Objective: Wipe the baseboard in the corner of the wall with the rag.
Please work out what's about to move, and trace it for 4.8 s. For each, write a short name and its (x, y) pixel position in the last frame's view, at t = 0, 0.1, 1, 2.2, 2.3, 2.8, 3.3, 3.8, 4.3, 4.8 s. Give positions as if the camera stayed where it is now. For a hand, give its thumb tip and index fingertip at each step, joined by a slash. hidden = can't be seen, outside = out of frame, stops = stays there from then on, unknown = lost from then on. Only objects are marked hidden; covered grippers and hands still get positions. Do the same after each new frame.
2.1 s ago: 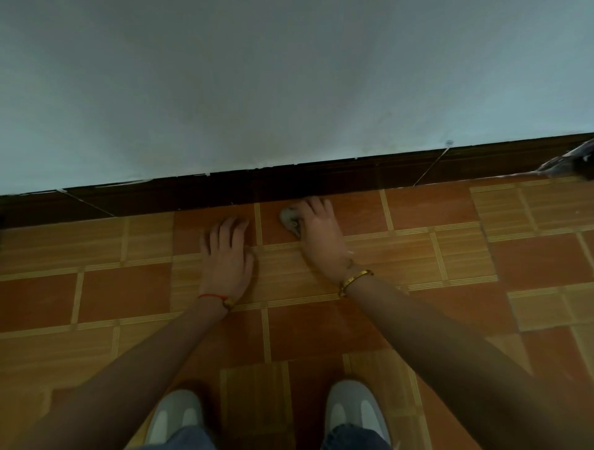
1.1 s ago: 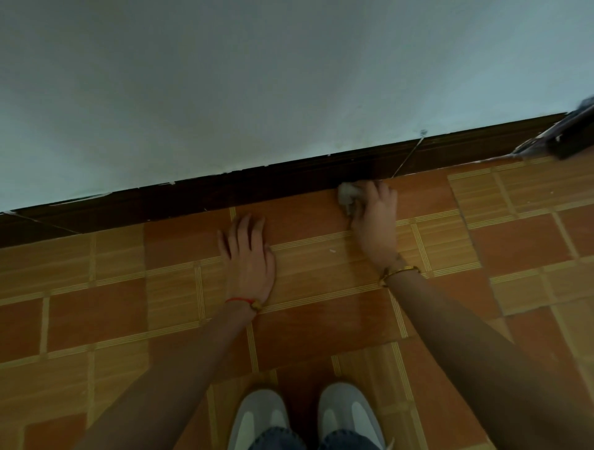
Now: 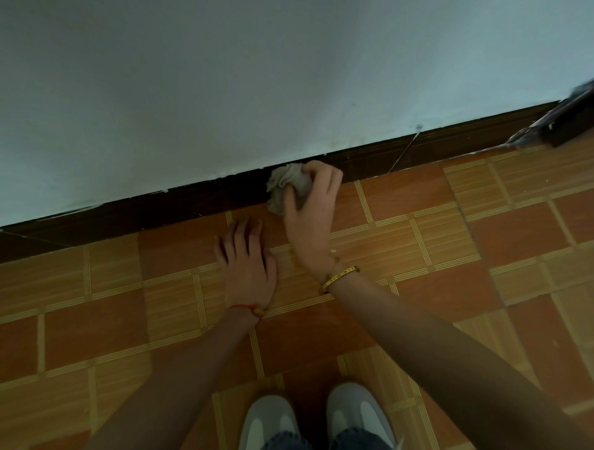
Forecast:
crumpled gray rag: (288, 186) (297, 184) (313, 180) (337, 185) (315, 186) (340, 173) (324, 178) (315, 181) (345, 171) (359, 174)
right hand: (294, 188)/(306, 170) (304, 186)/(314, 168) (317, 180)/(333, 165) (342, 194)/(350, 175) (319, 196)/(327, 176) (345, 173)/(358, 159) (331, 183)/(339, 164) (320, 187)/(328, 167) (352, 178)/(362, 159) (365, 182)/(373, 161)

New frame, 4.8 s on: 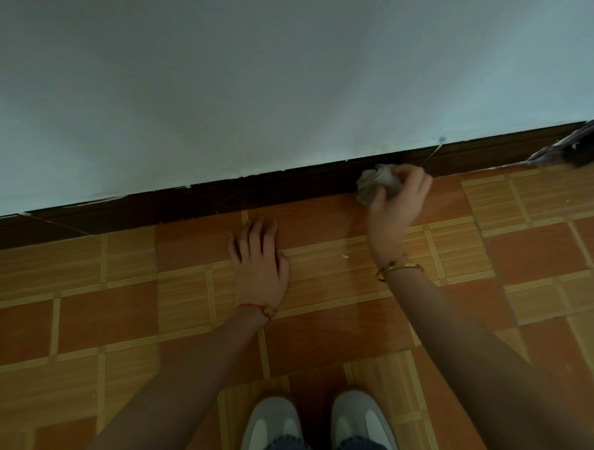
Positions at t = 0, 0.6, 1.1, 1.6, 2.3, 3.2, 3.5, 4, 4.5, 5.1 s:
crumpled gray rag: (378, 183) (301, 186) (267, 191) (310, 215) (326, 213) (397, 199) (418, 194) (437, 191) (421, 189) (455, 166)
left hand: (278, 251)/(271, 224) (278, 250)/(270, 224) (279, 250)/(269, 225) (277, 250)/(270, 225) (304, 244)/(300, 218) (326, 242)/(321, 219) (328, 241)/(320, 218) (337, 241)/(329, 218) (344, 238)/(333, 216) (343, 239)/(333, 215)
right hand: (383, 191)/(393, 171) (311, 192)/(312, 177) (282, 194)/(275, 183) (321, 216)/(321, 199) (337, 216)/(333, 200) (412, 202)/(409, 187) (432, 201)/(434, 182) (450, 197)/(450, 178) (433, 195)/(433, 180) (456, 172)/(475, 152)

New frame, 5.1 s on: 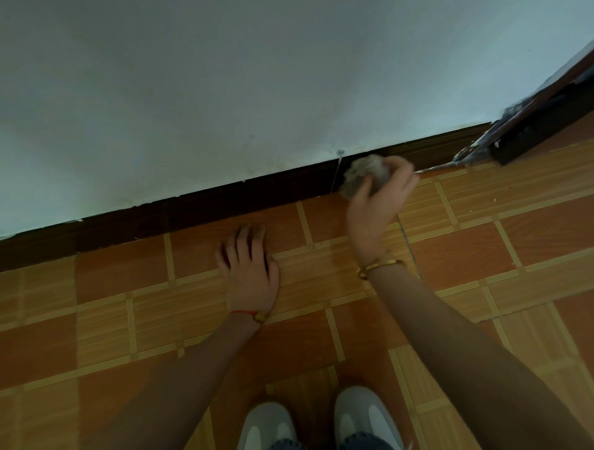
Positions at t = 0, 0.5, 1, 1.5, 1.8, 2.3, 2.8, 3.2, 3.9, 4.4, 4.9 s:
crumpled gray rag: (364, 174) (293, 195) (298, 198) (286, 190) (349, 175) (303, 197) (298, 195) (368, 168) (360, 174) (324, 185) (277, 192)
right hand: (366, 180)/(380, 160) (302, 200)/(302, 181) (308, 204)/(309, 184) (292, 194)/(296, 178) (356, 176)/(365, 162) (314, 201)/(312, 185) (309, 199)/(310, 184) (376, 175)/(388, 156) (368, 183)/(377, 162) (332, 189)/(335, 172) (287, 195)/(288, 181)

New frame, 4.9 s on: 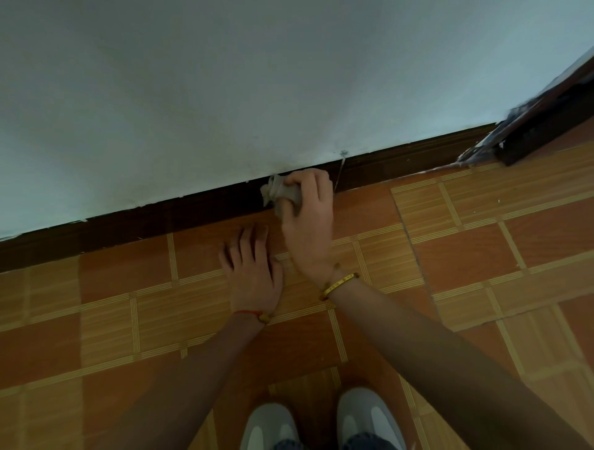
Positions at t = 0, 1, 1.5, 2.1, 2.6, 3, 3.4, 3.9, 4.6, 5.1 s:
crumpled gray rag: (280, 193) (352, 179) (322, 202) (336, 209) (368, 197) (432, 181) (367, 200) (439, 178) (446, 181) (456, 155)
left hand: (270, 255)/(260, 229) (270, 255)/(261, 230) (270, 256)/(261, 231) (294, 252)/(294, 229) (326, 247)/(323, 225) (326, 248)/(323, 224) (327, 248)/(323, 224) (332, 250)/(324, 224) (352, 239)/(343, 215) (353, 237)/(344, 214)
right hand: (290, 196)/(291, 182) (360, 180)/(370, 165) (335, 212)/(330, 192) (346, 215)/(346, 198) (374, 202)/(379, 182) (440, 189)/(445, 171) (376, 204)/(374, 189) (449, 185)/(456, 166) (459, 190)/(461, 168) (459, 161)/(476, 149)

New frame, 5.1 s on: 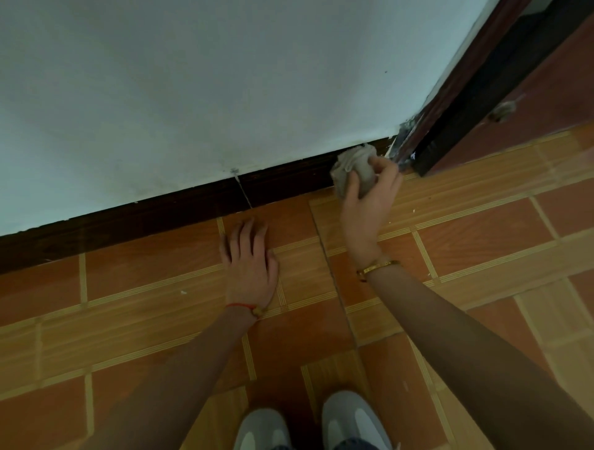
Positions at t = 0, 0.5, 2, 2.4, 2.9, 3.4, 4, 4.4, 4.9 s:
crumpled gray rag: (354, 168) (341, 170) (344, 178) (359, 180) (352, 170) (281, 184) (279, 187) (336, 175) (277, 186)
right hand: (357, 173)/(371, 162) (346, 175)/(358, 160) (348, 185)/(356, 169) (367, 188)/(378, 166) (363, 176)/(368, 158) (287, 187)/(292, 171) (285, 192)/(286, 175) (340, 178)/(347, 164) (284, 192)/(285, 178)

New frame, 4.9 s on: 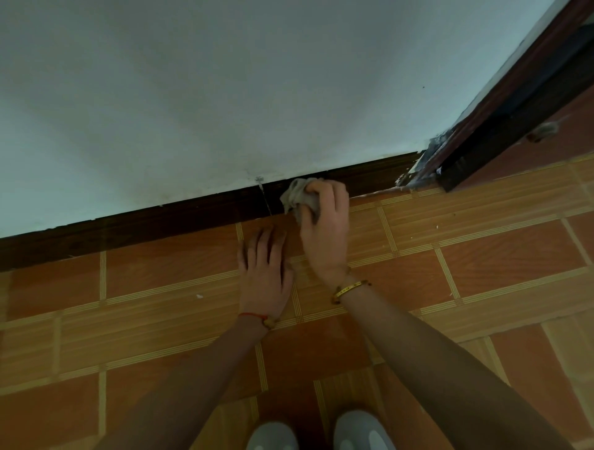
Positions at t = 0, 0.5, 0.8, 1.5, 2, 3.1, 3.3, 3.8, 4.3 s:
crumpled gray rag: (301, 196) (220, 209) (298, 197) (309, 200) (306, 196) (345, 191) (379, 185) (359, 198) (352, 207)
left hand: (285, 260)/(281, 235) (238, 287)/(228, 262) (221, 293)/(210, 267) (221, 293)/(211, 269) (220, 293)/(211, 269) (259, 268)/(249, 245) stops
right hand: (307, 202)/(309, 188) (233, 215)/(230, 205) (300, 202)/(303, 189) (314, 204)/(315, 191) (314, 198)/(319, 181) (351, 194)/(361, 179) (384, 194)/(394, 174) (371, 208)/(371, 187) (360, 214)/(360, 196)

